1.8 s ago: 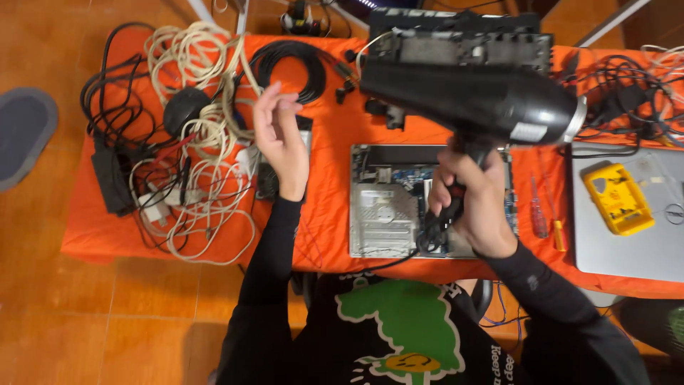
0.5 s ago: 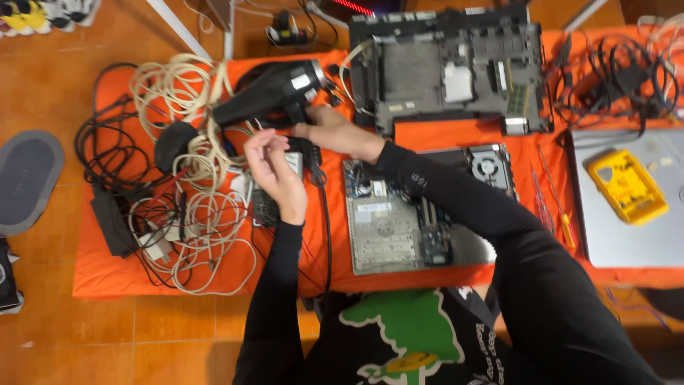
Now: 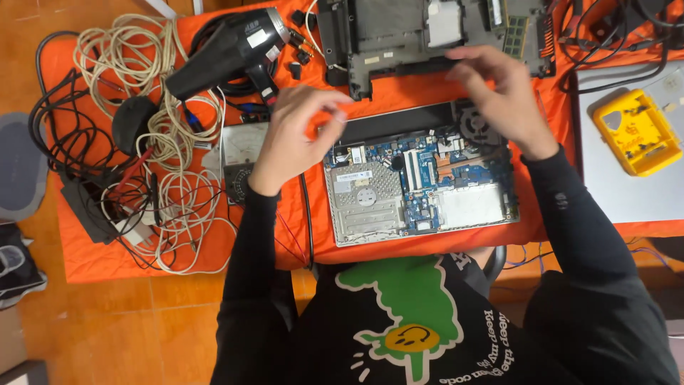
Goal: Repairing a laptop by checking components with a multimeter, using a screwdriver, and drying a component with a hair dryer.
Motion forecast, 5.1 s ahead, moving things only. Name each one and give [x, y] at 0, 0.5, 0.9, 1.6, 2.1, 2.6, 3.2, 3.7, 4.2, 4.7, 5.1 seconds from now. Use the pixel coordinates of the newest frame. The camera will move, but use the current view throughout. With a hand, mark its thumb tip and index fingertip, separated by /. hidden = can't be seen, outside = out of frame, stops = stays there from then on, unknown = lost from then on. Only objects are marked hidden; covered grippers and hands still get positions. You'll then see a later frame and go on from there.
small wireless card with white label: [358, 155] [358, 155] [354, 160] [353, 166] [349, 160] [339, 112] [389, 140] stops
left hand: [333, 113]/[334, 98] [356, 179]/[351, 148] [354, 176]/[343, 157] [355, 180]/[342, 162] [351, 175]/[342, 158] [334, 124]/[339, 95] [386, 154]/[384, 113] [379, 148]/[386, 115] [375, 144]/[387, 117] stops
right hand: [455, 73]/[442, 57] [496, 80]/[480, 74] [481, 92]/[467, 86] [479, 97]/[464, 91] [479, 103]/[462, 96] [476, 103]/[461, 99] [399, 166]/[394, 124] [398, 159]/[394, 130] stops

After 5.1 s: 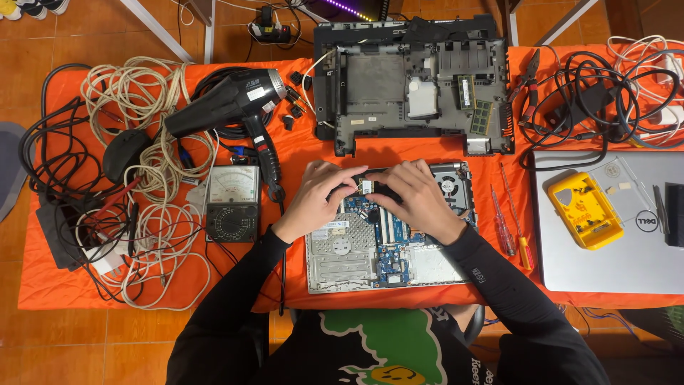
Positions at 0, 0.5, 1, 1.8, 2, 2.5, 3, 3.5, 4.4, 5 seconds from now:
right hand: [370, 202]/[369, 177] [370, 201]/[371, 176] [370, 201]/[371, 176] [371, 201]/[371, 176] [371, 200]/[371, 176] [371, 199]/[371, 176] [369, 199]/[369, 175] [371, 191]/[370, 171] [376, 190]/[373, 178] [378, 190]/[373, 177]

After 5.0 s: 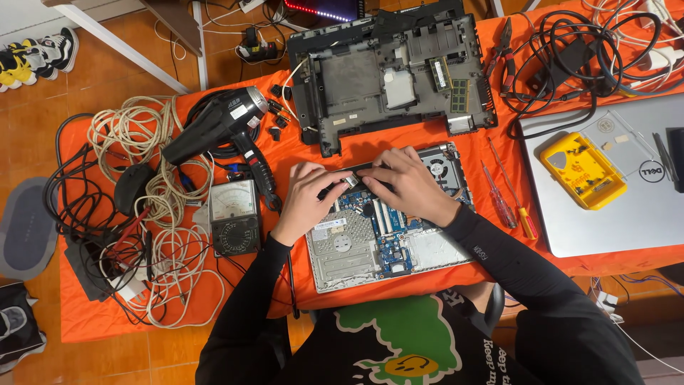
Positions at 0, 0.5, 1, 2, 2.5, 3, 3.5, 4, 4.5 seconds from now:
left hand: [346, 188]/[348, 174] [334, 174]/[332, 155] [348, 195]/[344, 175] [350, 184]/[345, 175] [348, 187]/[344, 176] [351, 191]/[341, 170] stops
right hand: [368, 185]/[362, 174] [412, 166]/[407, 155] [465, 146]/[459, 141] [513, 187]/[514, 177] [506, 196]/[507, 191] [496, 196]/[506, 194] [500, 195]/[507, 192] stops

